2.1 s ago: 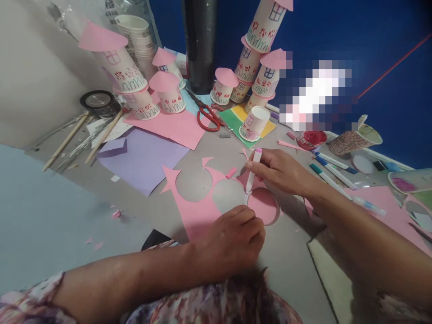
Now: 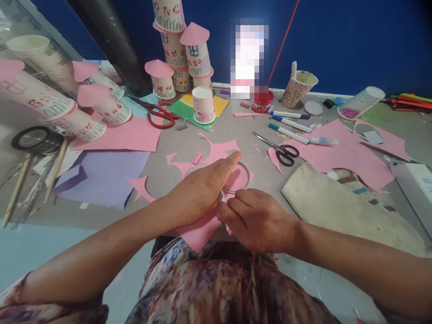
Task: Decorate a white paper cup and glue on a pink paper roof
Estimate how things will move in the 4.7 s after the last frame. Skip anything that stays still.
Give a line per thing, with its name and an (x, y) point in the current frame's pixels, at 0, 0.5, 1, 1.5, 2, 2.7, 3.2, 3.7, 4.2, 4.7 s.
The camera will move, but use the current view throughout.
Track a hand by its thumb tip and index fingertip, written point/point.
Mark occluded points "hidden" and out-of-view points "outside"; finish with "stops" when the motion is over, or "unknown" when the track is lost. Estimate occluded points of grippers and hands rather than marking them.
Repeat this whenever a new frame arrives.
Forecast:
white marker with pink end: (225, 212) (261, 211) (293, 180) (262, 149) (247, 144) (242, 158) (245, 164) stops
metal ring: (235, 176) (234, 175) (235, 170) (183, 202) (197, 181) (215, 181) stops
pink paper sheet with round cutouts: (199, 180) (203, 185) (206, 185) (210, 192) (216, 178) (212, 163) (211, 169) (215, 169) stops
left hand: (219, 184)/(242, 154) (219, 185)/(243, 172) (233, 182)/(238, 184) (174, 226)/(200, 219) (201, 199)/(215, 199) (208, 196)/(220, 199) (188, 197)/(196, 186) (197, 199)/(205, 195) (194, 199)/(204, 191) (199, 198)/(213, 194)
right hand: (226, 216)/(221, 210) (254, 211)/(254, 214) (285, 184)/(280, 180) (263, 165)/(254, 165) (249, 160)/(245, 162) (243, 175)/(240, 175) (241, 178)/(240, 178) (243, 177)/(241, 179) (251, 175)/(241, 179) (254, 175)/(242, 180)

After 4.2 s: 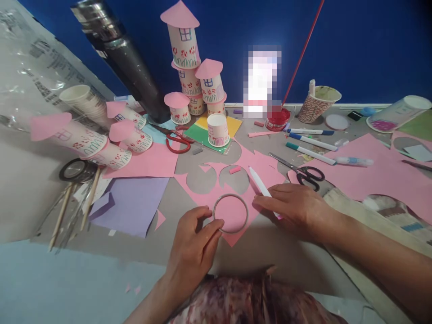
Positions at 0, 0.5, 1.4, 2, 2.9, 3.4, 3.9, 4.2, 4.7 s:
left hand: (212, 231)/(223, 224) (218, 231)/(232, 229) (213, 232)/(225, 224) (218, 234)/(227, 231) (217, 236)/(228, 235) (218, 236)/(229, 235) (204, 238)/(214, 236) (220, 253)/(230, 251) (232, 249)/(240, 242)
right hand: (272, 205)/(261, 209) (276, 205)/(262, 210) (272, 207)/(263, 210) (273, 206)/(261, 207) (273, 206)/(263, 208) (271, 205)/(262, 207) (267, 208)/(262, 208) (269, 208)/(259, 208) (266, 206)/(256, 197)

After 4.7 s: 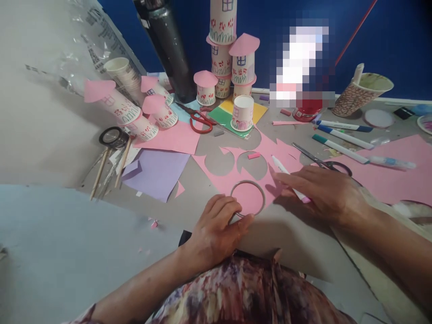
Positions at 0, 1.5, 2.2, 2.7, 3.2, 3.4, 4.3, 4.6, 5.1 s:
white marker with pink end: (290, 178) (219, 186) (283, 172) (289, 228) (272, 258) (262, 253) (315, 207) (358, 163) (368, 154)
metal ring: (247, 198) (245, 199) (246, 197) (246, 196) (249, 201) (250, 201) (250, 199) (204, 177) (209, 152)
left hand: (244, 223)/(253, 218) (233, 229)/(250, 217) (235, 225)/(251, 215) (235, 224)/(254, 215) (232, 222)/(253, 197) (234, 223)/(254, 197) (239, 212)/(245, 215) (198, 194)/(204, 193) (205, 163)/(209, 168)
right hand: (284, 189)/(275, 179) (203, 179)/(220, 181) (277, 165)/(279, 177) (280, 232)/(281, 229) (267, 266)/(266, 261) (256, 261)/(257, 256) (309, 215)/(303, 206) (348, 180)/(338, 165) (375, 168)/(360, 162)

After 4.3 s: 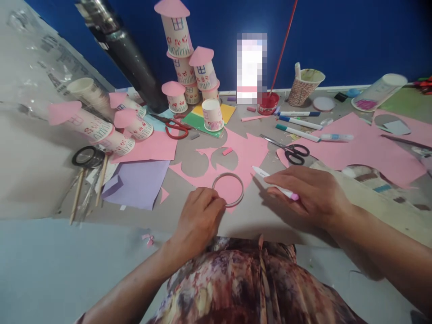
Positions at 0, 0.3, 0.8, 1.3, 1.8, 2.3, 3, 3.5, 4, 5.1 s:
white marker with pink end: (275, 183) (307, 140) (320, 129) (307, 135) (326, 94) (318, 100) (281, 117) (285, 120) (324, 98) (345, 57)
metal ring: (227, 189) (183, 178) (186, 156) (217, 156) (236, 127) (245, 123) stops
pink paper sheet with round cutouts: (227, 174) (227, 174) (227, 174) (227, 174) (227, 174) (227, 174) (227, 174) (227, 174) (236, 161) (225, 169)
pink marker cap: (227, 151) (227, 151) (227, 151) (227, 151) hidden hidden (239, 145) (252, 152) (300, 110) hidden
black-handled scissors: (288, 149) (288, 149) (288, 149) (288, 149) (288, 149) (288, 149) (288, 149) (288, 149) (288, 149) (307, 132)
left hand: (219, 203)/(225, 204) (179, 193)/(185, 192) (182, 165)/(187, 169) (205, 164)/(211, 164) (232, 126)/(233, 137) (238, 123)/(242, 126) (239, 147)/(237, 149) (252, 154)/(252, 158) (236, 184)/(232, 165) (228, 146)/(219, 149)
right hand: (271, 190)/(267, 184) (301, 157)/(293, 146) (322, 144)/(313, 141) (316, 144)/(307, 142) (331, 112)/(316, 111) (322, 121)/(310, 121) (283, 145)/(272, 146) (278, 152)/(267, 155) (312, 132)/(310, 134) (314, 139)/(300, 149)

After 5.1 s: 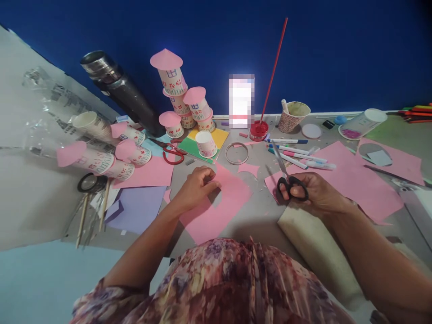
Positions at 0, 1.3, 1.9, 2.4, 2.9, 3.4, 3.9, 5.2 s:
pink paper sheet with round cutouts: (216, 203) (259, 186) (236, 172) (227, 166) (229, 166) (229, 166) (229, 167) (228, 169)
black-handled scissors: (287, 178) (308, 157) (281, 179) (267, 198) (266, 198) (266, 197) (268, 199) (268, 204)
left hand: (220, 181)/(211, 183) (249, 235)/(256, 216) (239, 177)/(228, 163) (230, 173)/(221, 163) (236, 174)/(224, 164) (234, 173)/(224, 164) (231, 172)/(224, 164) (228, 179)/(228, 167)
right hand: (290, 190)/(282, 191) (292, 169)/(291, 168) (293, 185)/(275, 195) (270, 203)/(267, 217) (267, 202)/(269, 215) (267, 201)/(270, 216) (268, 201)/(272, 217) (265, 213)/(275, 224)

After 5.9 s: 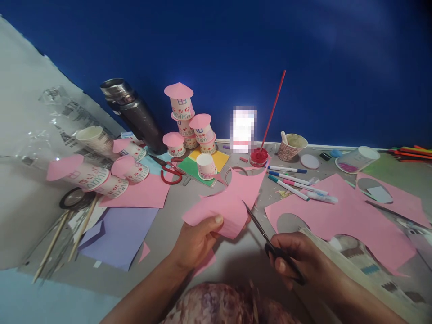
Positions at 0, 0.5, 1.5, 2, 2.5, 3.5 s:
pink paper sheet with round cutouts: (228, 202) (229, 204) (227, 209) (226, 215) (225, 215) (223, 221)
black-handled scissors: (269, 243) (269, 244) (268, 247) (267, 251) (267, 252) (268, 254)
left hand: (227, 217)/(230, 198) (228, 219)/(231, 199) (227, 224)/(233, 202) (224, 229)/(232, 205) (223, 232)/(233, 205) (220, 240)/(235, 225)
right hand: (266, 261)/(280, 272) (264, 265)/(279, 272) (262, 268)/(279, 278) (269, 276)/(279, 280) (265, 276)/(277, 282) (269, 278)/(276, 284)

